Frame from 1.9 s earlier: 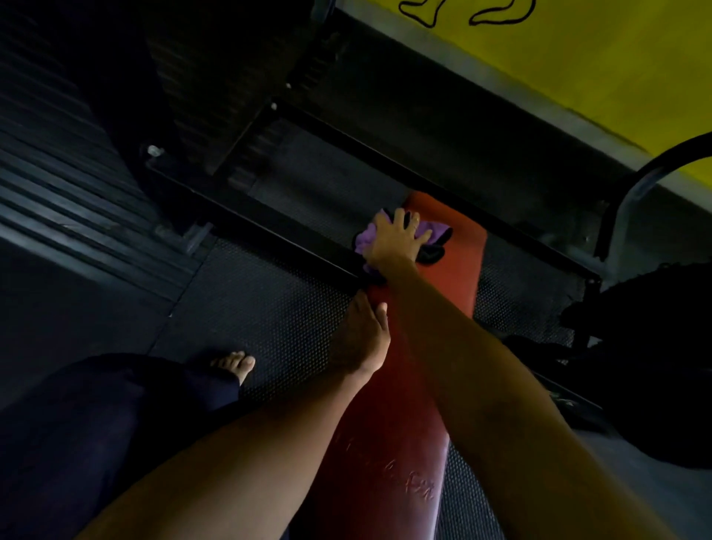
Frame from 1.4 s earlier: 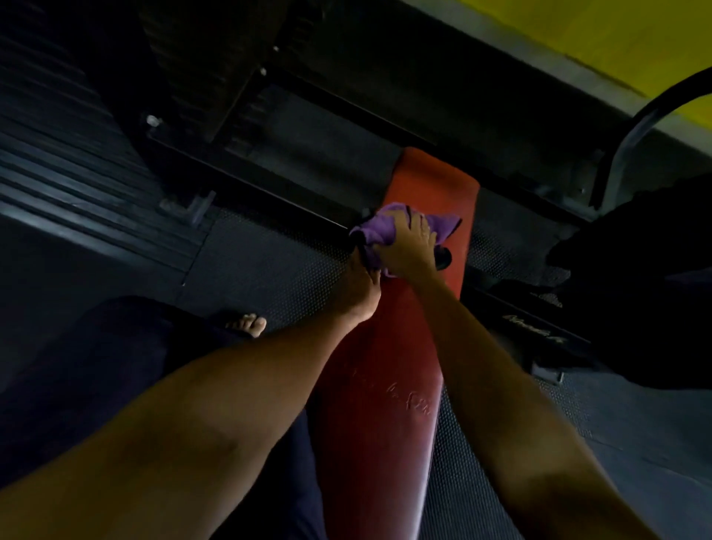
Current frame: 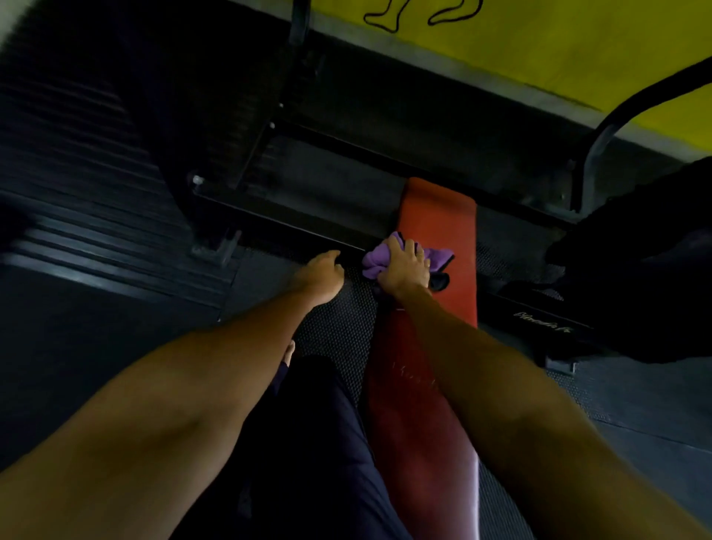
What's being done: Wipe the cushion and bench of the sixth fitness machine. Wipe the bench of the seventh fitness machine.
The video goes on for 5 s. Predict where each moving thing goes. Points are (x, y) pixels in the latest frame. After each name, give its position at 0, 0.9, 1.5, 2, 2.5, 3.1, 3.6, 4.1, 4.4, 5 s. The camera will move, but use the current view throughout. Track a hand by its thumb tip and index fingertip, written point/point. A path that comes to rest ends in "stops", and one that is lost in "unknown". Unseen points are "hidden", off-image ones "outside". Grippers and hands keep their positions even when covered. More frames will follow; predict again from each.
purple cloth with black trim: (405, 263) (458, 301) outside hidden hidden hidden hidden hidden hidden hidden
left hand: (339, 262)/(337, 249) (394, 242)/(391, 222) (416, 377)/(428, 345) unknown
right hand: (380, 272)/(392, 240) (420, 303)/(472, 257) outside unknown

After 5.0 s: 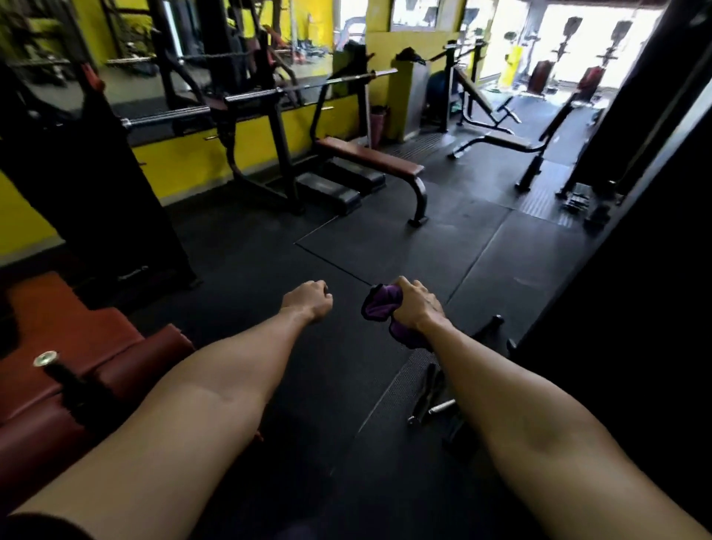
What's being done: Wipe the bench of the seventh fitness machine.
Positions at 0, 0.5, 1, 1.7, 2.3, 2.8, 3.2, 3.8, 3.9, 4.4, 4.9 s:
purple cloth with black trim: (394, 312) (382, 241) (384, 196) (387, 142) (386, 119) (377, 110) (364, 107) (350, 115) (348, 118) (337, 134) (329, 140)
left hand: (329, 290)/(325, 289) (335, 228)/(331, 230) (347, 188)/(344, 191) (356, 143)/(353, 145) (363, 121)/(361, 123) (358, 116)/(356, 119) (347, 111)/(346, 114) (338, 119)/(336, 123) (337, 120)/(335, 124) (327, 139)/(325, 141) (321, 144)/(317, 141)
right hand: (399, 309)/(394, 287) (384, 240)/(378, 226) (387, 191)/(381, 182) (389, 143)/(384, 136) (388, 119)/(383, 114) (375, 113)/(373, 106) (362, 107)/(361, 102) (351, 113)/(348, 111) (350, 116)/(348, 115) (338, 134)/(337, 130) (327, 143)/(324, 141)

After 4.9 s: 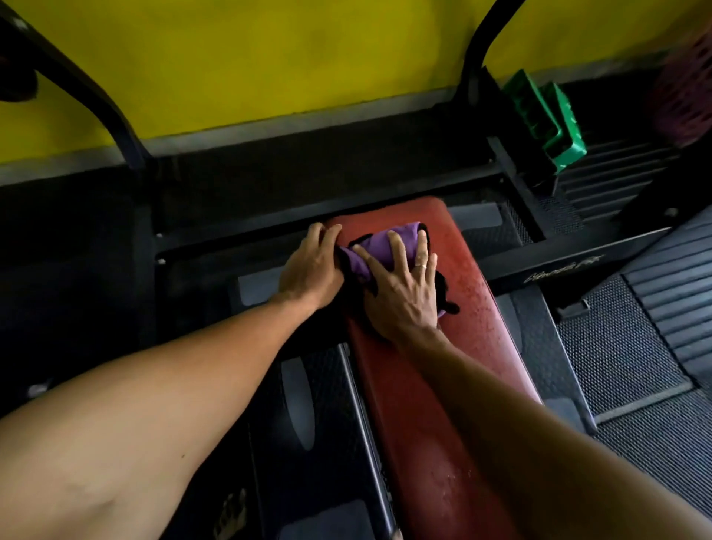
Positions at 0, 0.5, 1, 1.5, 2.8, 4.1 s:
purple cloth with black trim: (392, 262) (387, 219) (379, 218) (390, 224) (471, 261) (492, 294)
left hand: (336, 261)/(334, 225) (351, 227)/(345, 215) (347, 224)/(345, 219) (352, 226)/(347, 223) (403, 224)/(398, 202) (403, 232)/(399, 207)
right hand: (358, 284)/(361, 247) (354, 224)/(353, 209) (345, 204)/(354, 210) (375, 249)/(374, 223) (443, 261)/(489, 246) (461, 269)/(480, 272)

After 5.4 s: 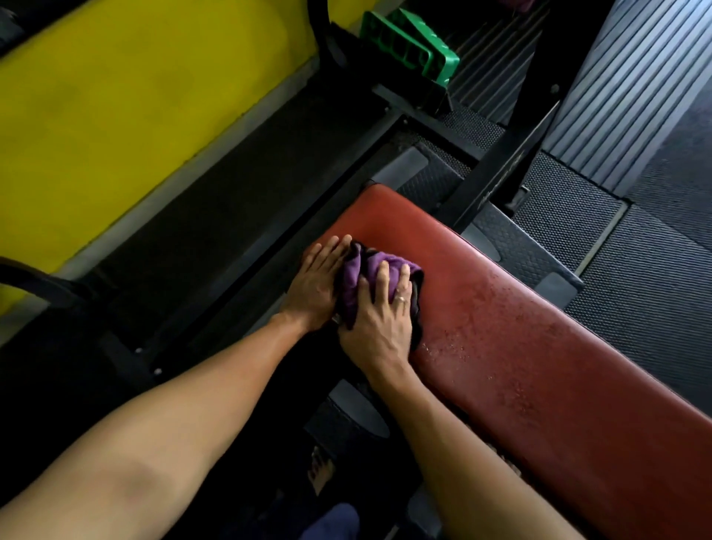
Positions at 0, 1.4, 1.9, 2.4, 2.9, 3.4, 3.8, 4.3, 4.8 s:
purple cloth with black trim: (378, 287) (441, 298) (514, 312) (541, 302) (494, 265) (509, 275) (545, 305) (558, 363) (552, 405)
left hand: (341, 275)/(346, 245) (384, 280)/(382, 249) (426, 270)/(422, 243) (463, 270)/(461, 237) (454, 269)/(454, 238) (455, 271)/(456, 240) (456, 272)/(459, 239) (456, 282)/(457, 251) (446, 322)/(457, 293)
right hand: (347, 323)/(364, 278) (403, 315)/(434, 291) (486, 323)/(500, 298) (526, 300)/(542, 284) (484, 267)/(493, 258) (482, 266)/(494, 263) (516, 288)/(532, 285) (528, 351)/(549, 339) (522, 400)/(546, 386)

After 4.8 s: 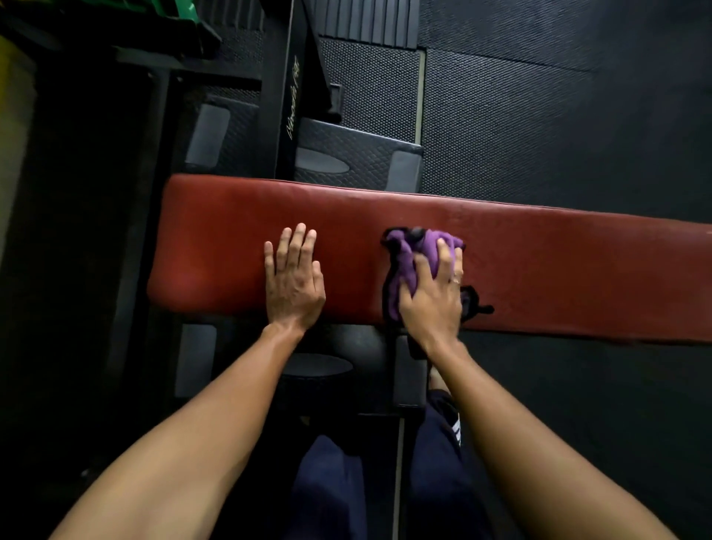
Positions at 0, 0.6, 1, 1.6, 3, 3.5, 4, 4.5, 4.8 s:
purple cloth with black trim: (424, 271) (431, 294) (375, 290) (402, 287) (462, 233) (489, 221) (480, 201) (466, 206) (481, 206)
left hand: (313, 264)/(307, 232) (317, 266)/(315, 234) (315, 268)/(314, 235) (317, 269)/(315, 235) (386, 231)/(387, 196) (415, 214)/(408, 187) (410, 212)/(400, 185) stops
right hand: (403, 282)/(414, 259) (415, 318)/(428, 286) (383, 327)/(374, 286) (395, 322)/(393, 277) (455, 245)/(459, 224) (478, 244)/(481, 212) (458, 196)/(462, 197) (455, 191)/(463, 194) (457, 189)/(464, 190)

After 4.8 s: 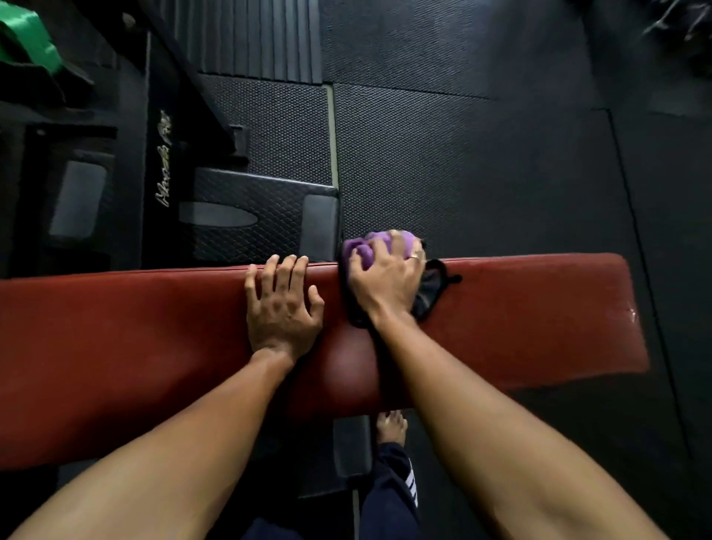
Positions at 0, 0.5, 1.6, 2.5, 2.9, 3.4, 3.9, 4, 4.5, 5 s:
purple cloth with black trim: (388, 268) (424, 299) (475, 347) (497, 381) (485, 371) (474, 341) (489, 331) (466, 314) (494, 290) (498, 258)
left hand: (309, 290)/(297, 261) (318, 294)/(304, 260) (373, 340)/(377, 301) (403, 330)/(406, 290) (402, 329)/(405, 290) (401, 330)/(404, 290) (406, 321)/(406, 289) (408, 305)/(408, 279) (423, 277)/(412, 258) (425, 281)/(412, 260)
right hand: (358, 255)/(370, 250) (399, 297)/(411, 274) (442, 365)/(462, 340) (464, 359)/(506, 380) (453, 351)/(484, 350) (433, 360)/(467, 322) (453, 340)/(467, 312) (433, 324)/(442, 295) (453, 291)/(466, 269) (479, 249)/(478, 252)

